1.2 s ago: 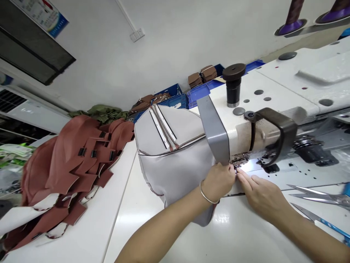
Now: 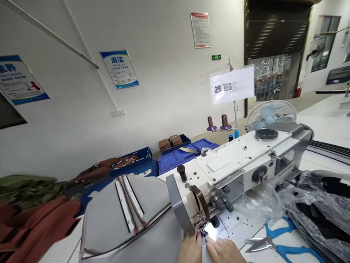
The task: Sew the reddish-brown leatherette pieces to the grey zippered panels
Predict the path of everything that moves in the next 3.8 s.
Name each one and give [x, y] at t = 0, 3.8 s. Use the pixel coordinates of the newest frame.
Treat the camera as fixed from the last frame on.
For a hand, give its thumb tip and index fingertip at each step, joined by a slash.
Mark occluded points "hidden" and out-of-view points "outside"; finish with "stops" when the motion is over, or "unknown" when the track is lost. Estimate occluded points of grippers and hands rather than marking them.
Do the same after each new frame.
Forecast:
grey and reddish-brown leatherette cover: [131, 223] outside
left hand: [194, 242]/[201, 233] outside
right hand: [210, 253]/[207, 245] outside

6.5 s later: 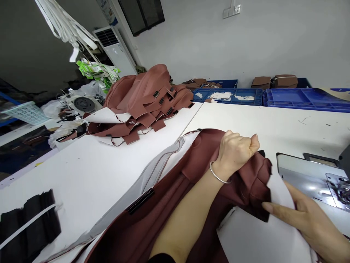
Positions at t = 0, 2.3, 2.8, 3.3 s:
grey and reddish-brown leatherette cover: [183, 201] [203, 206] [202, 205] [200, 202]
right hand: [261, 198]/[256, 179] [285, 245]/[294, 246] unknown

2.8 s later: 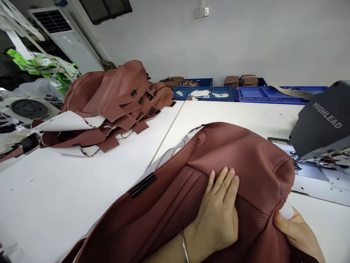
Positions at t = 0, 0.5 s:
left hand: [232, 209]/[240, 179] [224, 198]/[231, 176]

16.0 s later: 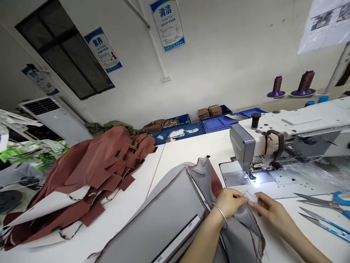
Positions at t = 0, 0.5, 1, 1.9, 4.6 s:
grey and reddish-brown leatherette cover: [183, 216] [182, 217] [183, 221] [183, 221] [197, 184]
small white fabric strip: [251, 197] [255, 196] [251, 232] [258, 226] [253, 180]
left hand: [248, 200]/[249, 200] [252, 212]/[250, 203] [252, 214]/[248, 208] [249, 216]/[250, 205] unknown
right hand: [249, 200]/[252, 204] [254, 197]/[255, 204] [254, 244]/[253, 244] [253, 214]/[259, 231] [261, 189]/[252, 189]

